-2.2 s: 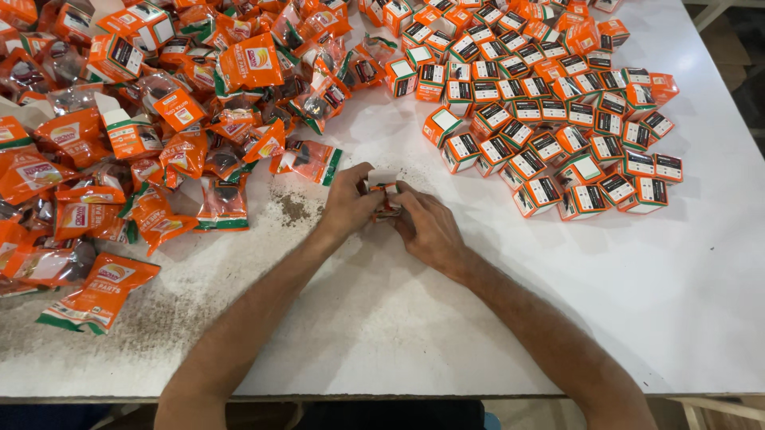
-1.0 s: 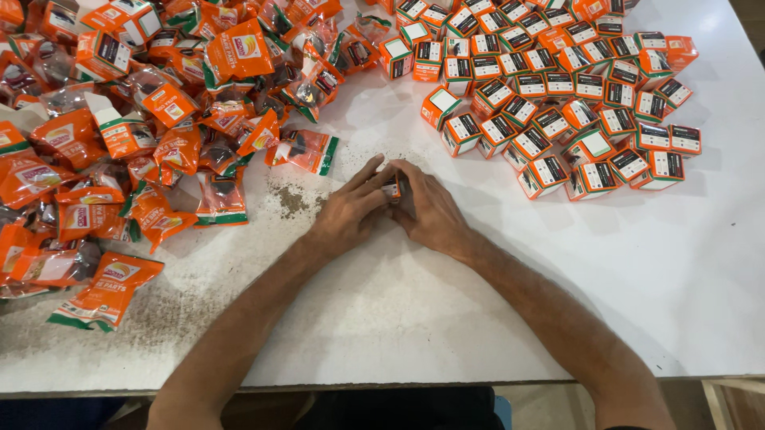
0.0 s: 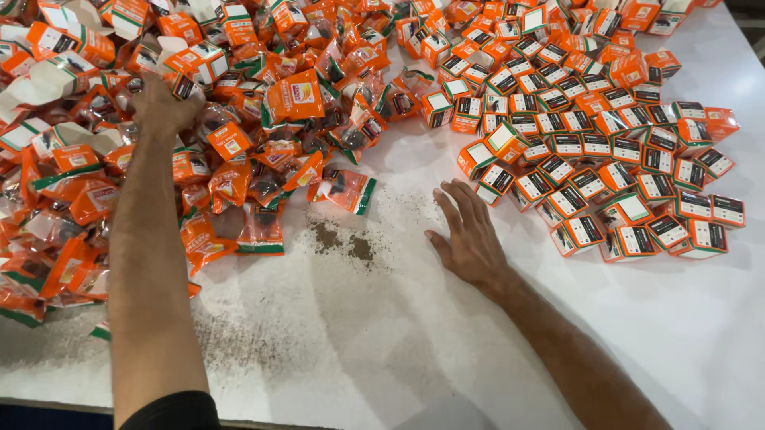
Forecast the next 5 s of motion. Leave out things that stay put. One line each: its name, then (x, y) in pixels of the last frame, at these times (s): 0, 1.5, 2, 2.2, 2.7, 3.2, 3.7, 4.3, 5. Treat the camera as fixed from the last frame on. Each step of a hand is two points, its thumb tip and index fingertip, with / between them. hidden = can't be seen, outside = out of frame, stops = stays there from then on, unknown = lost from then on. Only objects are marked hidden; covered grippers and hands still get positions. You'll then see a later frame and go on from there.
small orange carton: (180, 85) (417, 230) (415, 232) (416, 232) (427, 238) (423, 243) (423, 244) (421, 244) (414, 237)
orange and clear plastic packet with green edge: (343, 190) (333, 202) (362, 235) (372, 236) (423, 247) (415, 240) stops
left hand: (210, 84)/(138, 50) (329, 226)/(330, 203) (347, 246)/(356, 226) (358, 243)/(364, 229) (418, 259)/(416, 249) (411, 244)/(411, 233) (404, 236)/(406, 225) (408, 244)/(406, 229) (409, 227)/(402, 225)
right hand: (426, 233)/(437, 190) (414, 251)/(425, 213) (414, 259)/(423, 219) (414, 258)/(424, 218) (418, 263)/(419, 233) (413, 267)/(418, 232) (412, 266)/(418, 227) (411, 268)/(419, 226) (417, 261)/(430, 210)

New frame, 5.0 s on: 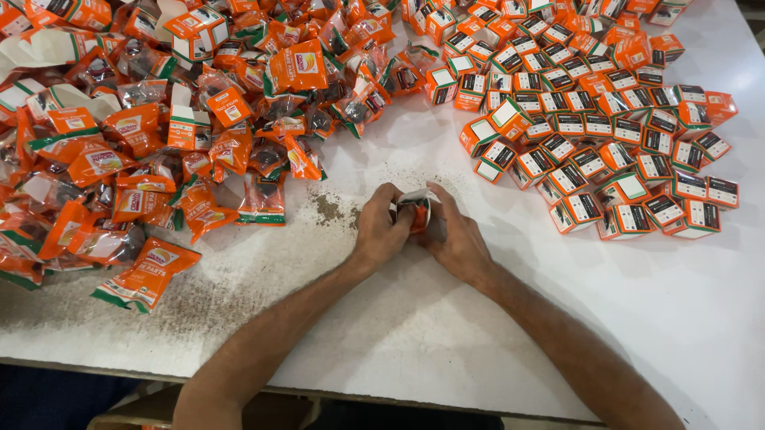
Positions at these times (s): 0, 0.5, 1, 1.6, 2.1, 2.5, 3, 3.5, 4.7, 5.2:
small orange carton: (414, 215) (408, 215) (403, 215) (399, 213) (398, 215) (406, 218) (409, 220) (410, 222) (473, 167) (482, 159)
left hand: (410, 205)/(402, 203) (410, 217)/(398, 202) (412, 221)/(406, 206) (407, 221)/(402, 210) (395, 206)/(396, 209) (401, 223)/(413, 202) (404, 230)/(405, 222) (391, 242)/(405, 231) (394, 236)/(397, 206) (394, 240)/(400, 208)
right hand: (417, 238)/(431, 187) (415, 236)/(421, 193) (415, 239)/(417, 197) (411, 242)/(409, 212) (402, 239)/(407, 213) (409, 239)/(419, 214) (403, 241)/(424, 210) (403, 241)/(419, 204) (459, 183)/(481, 151) (471, 174)/(496, 142)

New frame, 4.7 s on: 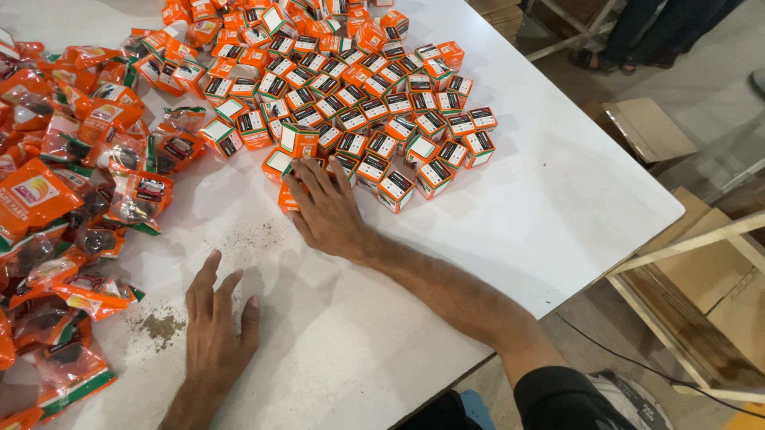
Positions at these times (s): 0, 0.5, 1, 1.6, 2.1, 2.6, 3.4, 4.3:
left hand: (253, 300)/(237, 271) (257, 303)/(242, 271) (259, 304)/(248, 275) (258, 305)/(250, 280) (261, 303)/(256, 281) stops
right hand: (288, 215)/(289, 177) (298, 199)/(299, 162) stops

